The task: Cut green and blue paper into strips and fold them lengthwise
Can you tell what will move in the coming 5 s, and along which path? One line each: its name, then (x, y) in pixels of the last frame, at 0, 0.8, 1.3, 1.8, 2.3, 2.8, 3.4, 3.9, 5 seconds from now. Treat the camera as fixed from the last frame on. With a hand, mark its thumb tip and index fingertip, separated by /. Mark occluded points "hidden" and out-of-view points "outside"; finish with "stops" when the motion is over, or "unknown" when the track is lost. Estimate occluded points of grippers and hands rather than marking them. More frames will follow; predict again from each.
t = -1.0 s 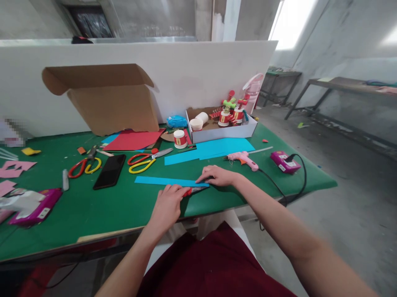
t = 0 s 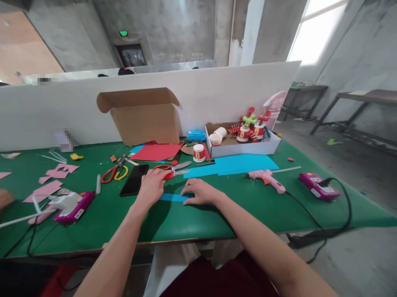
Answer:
blue paper strip: (174, 197) (189, 203) (195, 207) (195, 205) (189, 163) (193, 171) (193, 181) (195, 189) (194, 185)
blue paper strip: hidden hidden hidden hidden hidden (214, 164) (196, 178) (192, 185) (192, 185)
left hand: (160, 178)/(169, 170) (185, 184)/(188, 182) (189, 206)/(191, 199) (189, 204)/(192, 207) (186, 171)/(184, 168) (189, 176)/(186, 177) (184, 183)/(174, 186) (191, 190)/(191, 190) (187, 187)/(190, 188)
right hand: (183, 204)/(183, 195) (195, 175)/(197, 180) (195, 173)/(196, 178) (194, 173)/(197, 179) (204, 157)/(199, 166) (202, 160)/(199, 163) (218, 166)/(217, 169) (198, 185)/(197, 187) (196, 187)/(195, 184)

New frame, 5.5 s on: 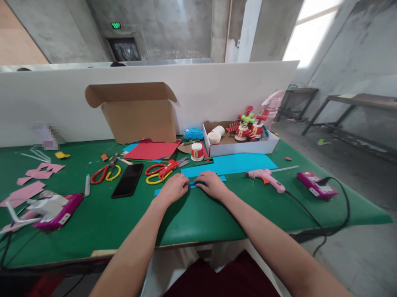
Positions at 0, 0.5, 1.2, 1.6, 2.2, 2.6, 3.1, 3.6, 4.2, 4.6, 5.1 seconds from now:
blue paper strip: (192, 186) (196, 198) (193, 205) (193, 205) (194, 205) (194, 205) (194, 204) (192, 203) (195, 204) stops
left hand: (185, 185)/(188, 188) (189, 199)/(189, 205) (187, 205)/(189, 211) (186, 203)/(185, 209) (186, 203)/(184, 208) (186, 202)/(184, 207) (186, 202)/(184, 206) (185, 195)/(185, 199) (194, 215)/(203, 206) stops
right hand: (195, 185)/(193, 183) (200, 198)/(199, 197) (196, 206)/(199, 207) (198, 203)/(202, 204) (199, 202)/(203, 203) (198, 202)/(203, 203) (198, 202)/(203, 203) (198, 202)/(202, 203) (207, 201)/(207, 202) (220, 199)/(216, 201) (218, 197)/(222, 201)

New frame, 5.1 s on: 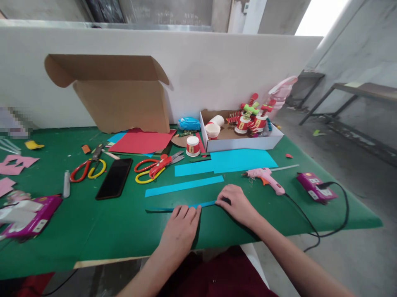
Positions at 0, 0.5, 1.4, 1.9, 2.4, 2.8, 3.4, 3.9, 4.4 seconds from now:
blue paper strip: (190, 205) (191, 206) (191, 205) (190, 206) (190, 206) (188, 206) (189, 206) (188, 206) (181, 209)
left hand: (191, 220)/(201, 207) (192, 219)/(201, 207) (193, 219)/(203, 205) (194, 219)/(203, 206) (195, 218)/(203, 205) (196, 218)/(202, 207) (193, 220)/(201, 206) (194, 219)/(199, 213) (153, 208)/(164, 199)
right hand: (214, 199)/(218, 203) (218, 200)/(220, 204) (221, 196)/(225, 202) (225, 195)/(229, 201) (226, 193)/(231, 201) (207, 231)/(202, 207) (215, 230)/(211, 201) (195, 189)/(185, 179) (179, 186)/(173, 192)

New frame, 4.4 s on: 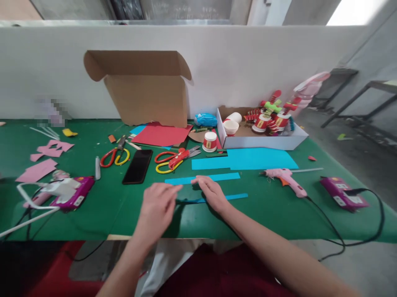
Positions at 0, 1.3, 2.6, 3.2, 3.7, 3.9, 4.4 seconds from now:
left hand: (175, 197)/(184, 190) (160, 203)/(170, 199) (165, 202)/(164, 209) (165, 201)/(163, 208) stops
right hand: (199, 179)/(191, 184) (189, 205)/(188, 205) (186, 206)/(193, 205) (186, 205)/(193, 205) (186, 204)/(193, 204) (186, 204)/(192, 205) (201, 200)/(195, 203)

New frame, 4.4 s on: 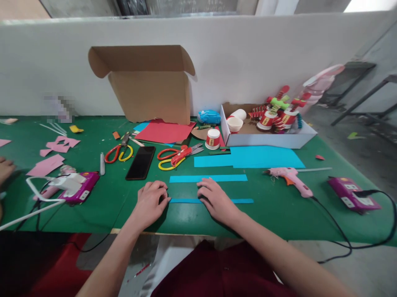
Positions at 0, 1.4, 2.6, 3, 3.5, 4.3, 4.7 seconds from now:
left hand: (168, 195)/(165, 202) (217, 229)/(206, 200) (191, 224)/(186, 196) (185, 224)/(181, 199) (172, 220)/(169, 200) (168, 219)/(169, 201) (166, 219)/(167, 200)
right hand: (203, 198)/(197, 200) (203, 232)/(199, 200) (204, 231)/(198, 200) (204, 230)/(198, 200) (190, 244)/(187, 202) (218, 234)/(209, 201) (246, 228)/(237, 197)

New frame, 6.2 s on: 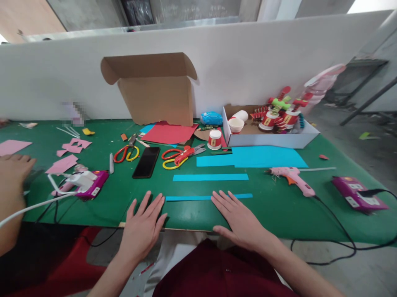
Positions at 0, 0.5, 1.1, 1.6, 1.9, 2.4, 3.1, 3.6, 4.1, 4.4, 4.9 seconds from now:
blue paper strip: (207, 197) (207, 197) (213, 197) (225, 162) (253, 152) (248, 153) stops
blue paper strip: (210, 177) (210, 177) (210, 177) (210, 177) (210, 177) (210, 177) (208, 176) (209, 179) (209, 180) (209, 180) (210, 187)
left hand: (164, 214)/(168, 198) (185, 214)/(190, 201) (180, 199)/(186, 201) (202, 162)/(200, 168) (230, 146)/(229, 149) (197, 177)/(198, 180) (203, 178)/(201, 183) (203, 179)/(202, 184) (201, 179)/(200, 183) (201, 178)/(200, 181) (203, 188)/(199, 189)
right hand: (212, 229)/(208, 198) (198, 223)/(196, 200) (251, 211)/(244, 191) (181, 225)/(188, 221) (193, 194)/(200, 196) (204, 179)/(210, 188) (210, 183)/(210, 177) (212, 181)/(213, 181) (213, 179)/(216, 180) (213, 178)/(217, 181) (214, 187)/(219, 188)

